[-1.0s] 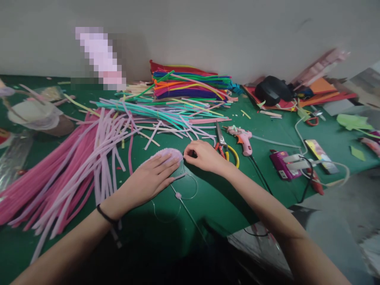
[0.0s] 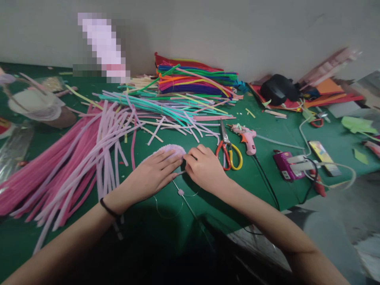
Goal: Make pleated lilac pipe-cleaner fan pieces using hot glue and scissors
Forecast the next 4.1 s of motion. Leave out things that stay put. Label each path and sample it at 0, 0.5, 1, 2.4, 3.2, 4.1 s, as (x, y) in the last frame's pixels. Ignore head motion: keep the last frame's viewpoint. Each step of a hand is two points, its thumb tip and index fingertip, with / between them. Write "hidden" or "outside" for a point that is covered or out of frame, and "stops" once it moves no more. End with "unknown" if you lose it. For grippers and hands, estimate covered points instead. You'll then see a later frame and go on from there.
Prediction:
lilac pipe-cleaner fan piece on wire frame: (166, 158) (167, 161) (160, 165) (146, 149) (165, 178) (170, 169)
left hand: (178, 176)/(185, 161) (169, 165)/(175, 149) (173, 139)/(174, 136) (126, 137)/(129, 133) (140, 180)/(144, 171) (189, 185)/(199, 178)
right hand: (187, 162)/(186, 163) (196, 153)/(193, 151) (192, 168)/(193, 166) (187, 161)/(184, 154) (187, 161)/(183, 154) (237, 138)/(251, 140)

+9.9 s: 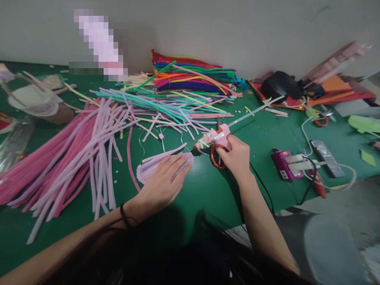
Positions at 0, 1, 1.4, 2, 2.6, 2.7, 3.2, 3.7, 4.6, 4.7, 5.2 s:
lilac pipe-cleaner fan piece on wire frame: (164, 166) (165, 166) (164, 166) (157, 184) (158, 183) (158, 183) (159, 183) (159, 182) (158, 183) (159, 183) (163, 172)
pink hot glue gun: (218, 136) (235, 133) (241, 139) (235, 136) stops
left hand: (181, 179)/(192, 165) (183, 179)/(185, 164) (181, 175)/(179, 159) (170, 197)/(178, 177) (169, 198)/(181, 178) (171, 197)/(181, 178) (176, 195)/(185, 178) (177, 195)/(186, 177) (174, 196)/(183, 178) (174, 197)/(182, 178) (154, 169)/(158, 162)
right hand: (219, 145)/(224, 149) (229, 136)/(238, 136) (210, 139)/(211, 133) (180, 165)/(181, 166) (199, 163)/(199, 165) (200, 164)/(200, 166) (200, 168)/(201, 170) (199, 170)/(198, 173) (195, 167)/(194, 169) (192, 167)/(191, 169) (185, 160)/(184, 160)

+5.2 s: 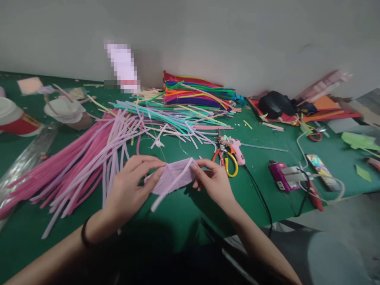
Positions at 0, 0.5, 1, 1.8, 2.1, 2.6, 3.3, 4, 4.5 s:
lilac pipe-cleaner fan piece on wire frame: (170, 176) (203, 93) (163, 123) (148, 132) (141, 140) (139, 143) (138, 151) (149, 115) (154, 117)
left hand: (163, 172)/(167, 167) (168, 130)/(172, 122) (157, 100)/(163, 97) (150, 115)/(159, 98) (161, 118)/(158, 116) (164, 123)/(164, 115) (167, 133)/(171, 122) (139, 100)/(136, 101) (146, 111)/(149, 115)
right hand: (191, 167)/(189, 167) (207, 135)/(196, 123) (212, 118)/(200, 123) (189, 120)/(185, 124) (183, 124)/(184, 129) (177, 131)/(177, 132) (177, 139)/(178, 141) (188, 115)/(185, 123) (182, 117)/(183, 129)

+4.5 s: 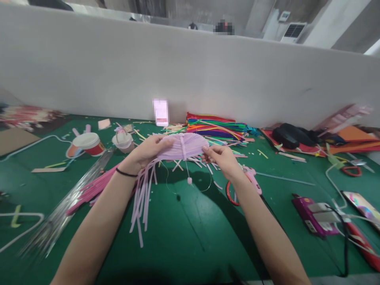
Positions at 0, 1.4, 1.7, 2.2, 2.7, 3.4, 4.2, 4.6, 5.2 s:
lilac pipe-cleaner fan piece on wire frame: (182, 146) (186, 145) (188, 143) (196, 139) (177, 133) (169, 165) (179, 168) (180, 166) (183, 165)
scissors with red and yellow handles: (233, 184) (233, 184) (233, 184) (233, 184) (233, 184) (235, 181) (225, 193) (207, 197) (201, 200)
left hand: (178, 143)/(178, 145) (180, 159)/(186, 148) (183, 155)/(184, 142) (163, 131)/(194, 134) (174, 154)/(185, 130) (160, 161)/(163, 161) (169, 169)/(172, 161) (173, 178)/(174, 160) (174, 180)/(174, 166)
right hand: (202, 147)/(202, 156) (196, 154)/(197, 146) (197, 152)/(197, 147) (199, 158)/(196, 139) (174, 179)/(183, 140) (227, 188)/(227, 186) (226, 213)/(223, 187) (202, 213)/(206, 191) (193, 211)/(189, 200)

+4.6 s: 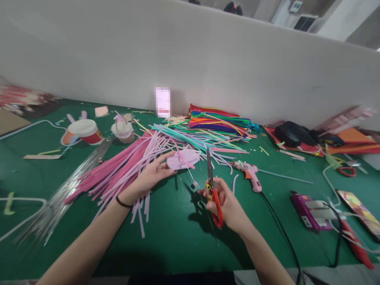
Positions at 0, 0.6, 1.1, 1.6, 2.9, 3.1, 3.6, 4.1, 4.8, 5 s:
lilac pipe-cleaner fan piece on wire frame: (183, 159) (186, 158) (194, 167) (185, 153) (185, 155) (185, 155) (184, 155) (183, 158) (174, 156) (175, 156)
scissors with red and yellow handles: (211, 192) (210, 195) (217, 158) (212, 200) (198, 192) (197, 191) (196, 191) (198, 188) (228, 183) (228, 183)
left hand: (176, 171)/(176, 153) (178, 173)/(177, 158) (186, 180)/(185, 166) (176, 173)/(175, 153) (176, 175)/(174, 156) (177, 174)/(173, 157) (178, 174)/(174, 157) (177, 171)/(175, 155) (164, 162)/(163, 155) (160, 157)/(161, 152)
right hand: (206, 207)/(209, 186) (201, 206)/(195, 194) (212, 162)/(216, 153) (204, 202)/(211, 192) (190, 199)/(197, 186) (189, 198)/(197, 187) (188, 196)/(197, 188) (191, 194)/(200, 187) (222, 183)/(228, 180) (227, 184)/(229, 178)

